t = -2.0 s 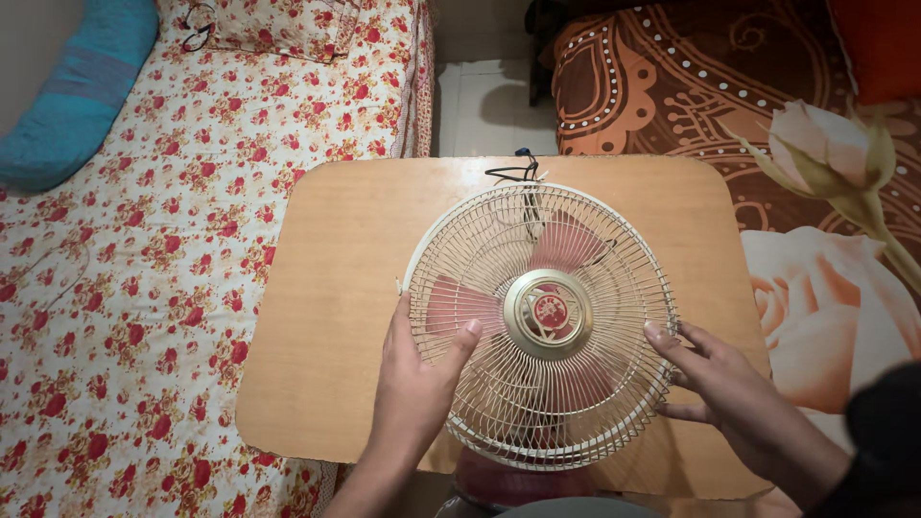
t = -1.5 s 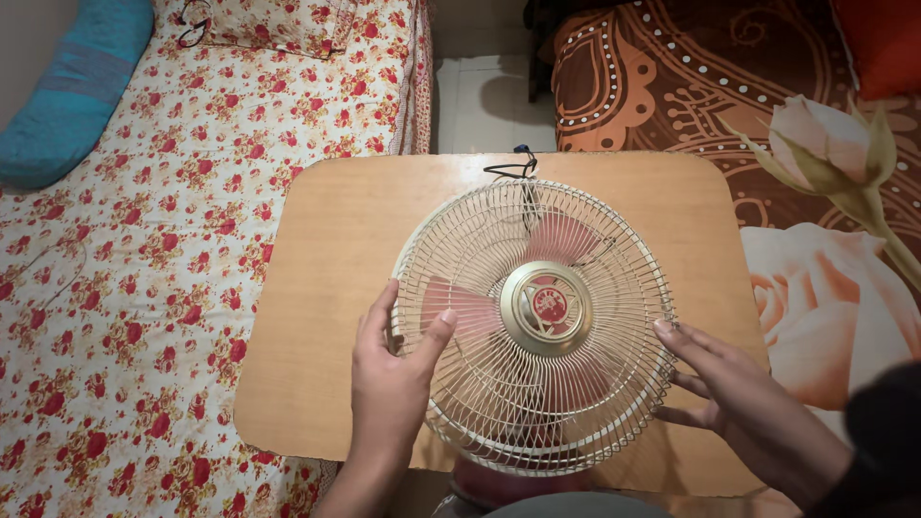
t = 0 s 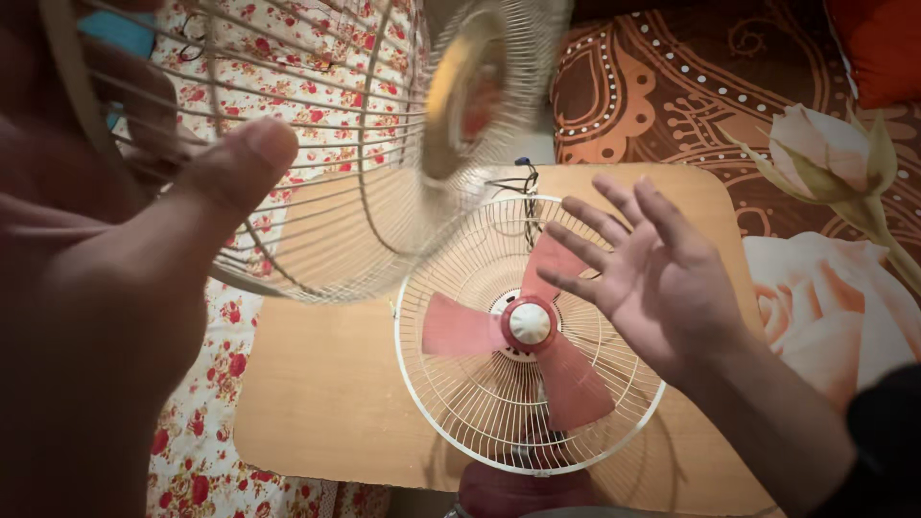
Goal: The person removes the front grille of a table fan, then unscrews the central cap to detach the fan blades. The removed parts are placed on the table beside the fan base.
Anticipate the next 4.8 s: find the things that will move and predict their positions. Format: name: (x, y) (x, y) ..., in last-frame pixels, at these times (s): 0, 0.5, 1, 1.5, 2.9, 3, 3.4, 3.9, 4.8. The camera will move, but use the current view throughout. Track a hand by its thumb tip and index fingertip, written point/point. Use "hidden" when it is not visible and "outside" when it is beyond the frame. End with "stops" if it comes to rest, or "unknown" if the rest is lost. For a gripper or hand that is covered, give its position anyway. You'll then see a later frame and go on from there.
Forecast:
round wire front fan grille: (360, 115) (309, 155) (325, 227) (351, 221) (360, 218) stops
white fan blade cap: (530, 322) (530, 322) (530, 322) (530, 322) (526, 305) (525, 304) (526, 308) (519, 306) (522, 301)
pink three-blade fan rotor: (527, 327) (527, 327) (527, 327) (527, 327) (517, 309) (517, 307) (520, 312) (513, 309) (519, 304)
left hand: (266, 158)/(203, 112) (290, 230)/(260, 193) (340, 280)/(343, 249) (365, 282)/(384, 260) (480, 330)/(466, 307) (484, 331)/(470, 308) (497, 344)/(475, 297) (468, 355)/(451, 291) (468, 353)/(450, 292)
right hand: (650, 189)/(597, 184) (649, 241)/(591, 242) (642, 261)/(589, 258) (604, 313)/(579, 307) (522, 341)/(534, 289) (525, 335)/(530, 289) (530, 332)/(534, 290) (520, 332)/(524, 289) (514, 328)/(521, 279)

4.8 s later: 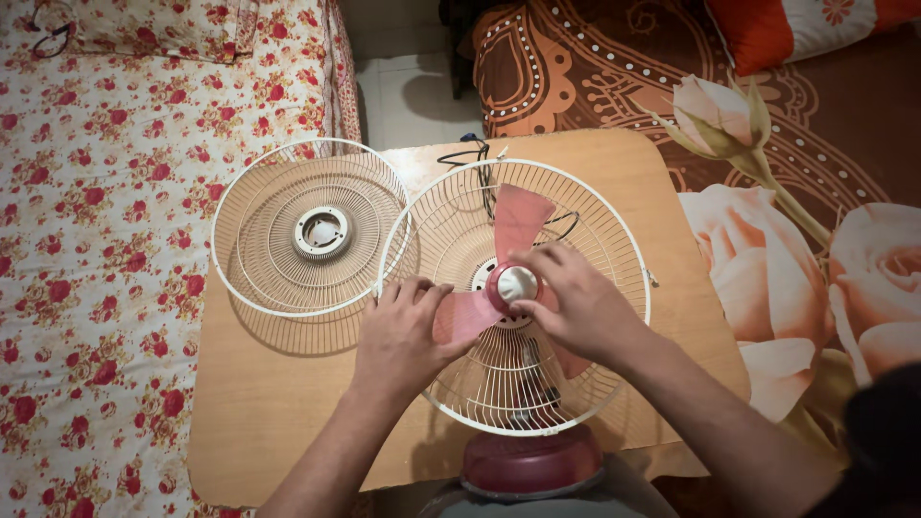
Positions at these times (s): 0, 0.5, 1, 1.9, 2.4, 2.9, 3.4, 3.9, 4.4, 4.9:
right hand: (519, 310)/(518, 261) (513, 307)/(533, 264) (519, 309)/(536, 275) (531, 308)/(514, 270) (516, 302)/(521, 274) (504, 304)/(523, 257) (506, 306)/(528, 271) (524, 318)/(507, 272) (502, 306)/(522, 273) (534, 314)/(509, 270)

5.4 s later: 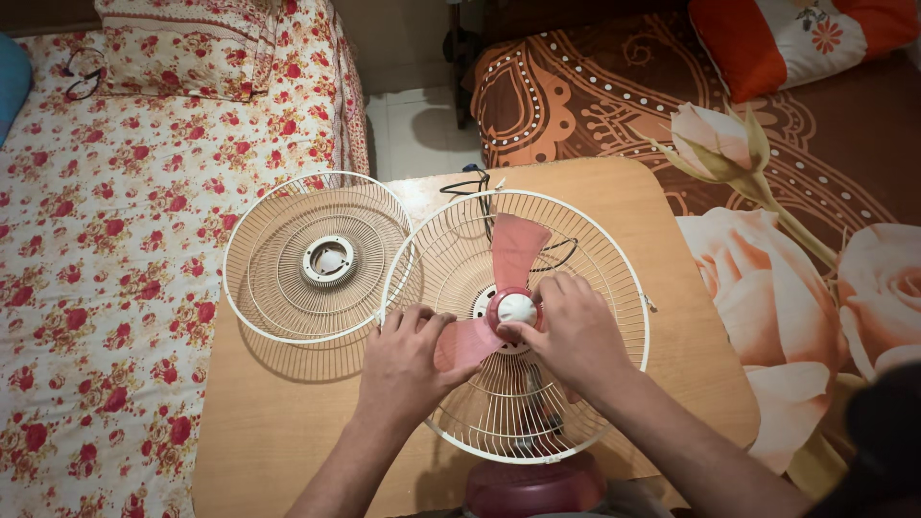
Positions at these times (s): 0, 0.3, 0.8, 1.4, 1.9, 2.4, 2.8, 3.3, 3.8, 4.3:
right hand: (506, 330)/(541, 300) (510, 340)/(513, 290) (503, 329)/(530, 301) (509, 340)/(509, 299) (505, 332)/(526, 300) (514, 335)/(535, 304) (525, 335)/(510, 295) (508, 332)/(531, 299) (522, 335)/(510, 296) (509, 336)/(532, 308)

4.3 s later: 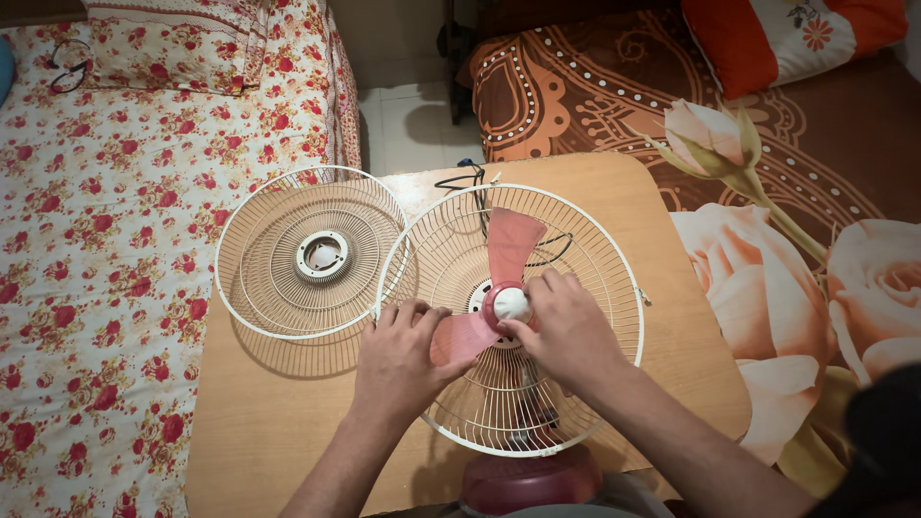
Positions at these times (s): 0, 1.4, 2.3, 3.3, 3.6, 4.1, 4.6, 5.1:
right hand: (508, 328)/(530, 301) (508, 332)/(537, 312) (509, 335)/(512, 294) (521, 336)/(493, 300) (503, 330)/(510, 294) (510, 333)/(530, 301) (518, 340)/(490, 304) (507, 331)/(517, 293)

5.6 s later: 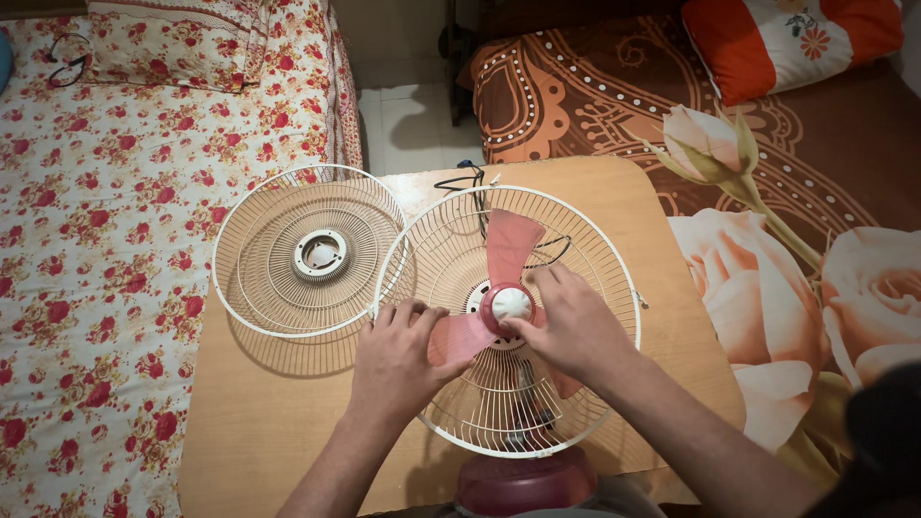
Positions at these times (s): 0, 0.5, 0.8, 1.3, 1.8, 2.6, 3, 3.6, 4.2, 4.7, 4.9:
right hand: (509, 326)/(530, 284) (518, 335)/(494, 302) (506, 331)/(514, 295) (502, 327)/(503, 286) (509, 332)/(505, 294) (493, 329)/(490, 307) (507, 329)/(503, 294) (493, 327)/(491, 306) (509, 333)/(503, 292) (499, 331)/(533, 302) (498, 326)/(518, 279)

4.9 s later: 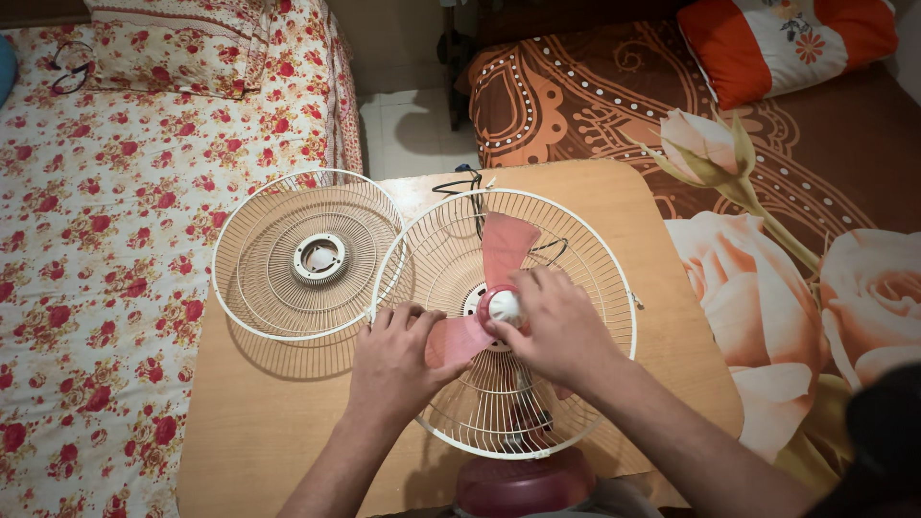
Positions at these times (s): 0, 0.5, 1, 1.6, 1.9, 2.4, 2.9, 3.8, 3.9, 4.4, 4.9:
left hand: (469, 369)/(437, 315) (470, 369)/(436, 314) (469, 373)/(436, 319) (474, 383)/(437, 328) (477, 384)/(437, 332) (473, 399)/(437, 329) (463, 397)/(438, 332) stops
right hand: (494, 328)/(514, 281) (498, 334)/(511, 295) (500, 338)/(516, 281) (502, 335)/(525, 303) (504, 324)/(536, 305) (503, 341)/(497, 292) (497, 329)/(529, 305) (496, 337)/(492, 303) (501, 337)/(498, 300) (493, 322)/(529, 296) (499, 336)/(494, 299)

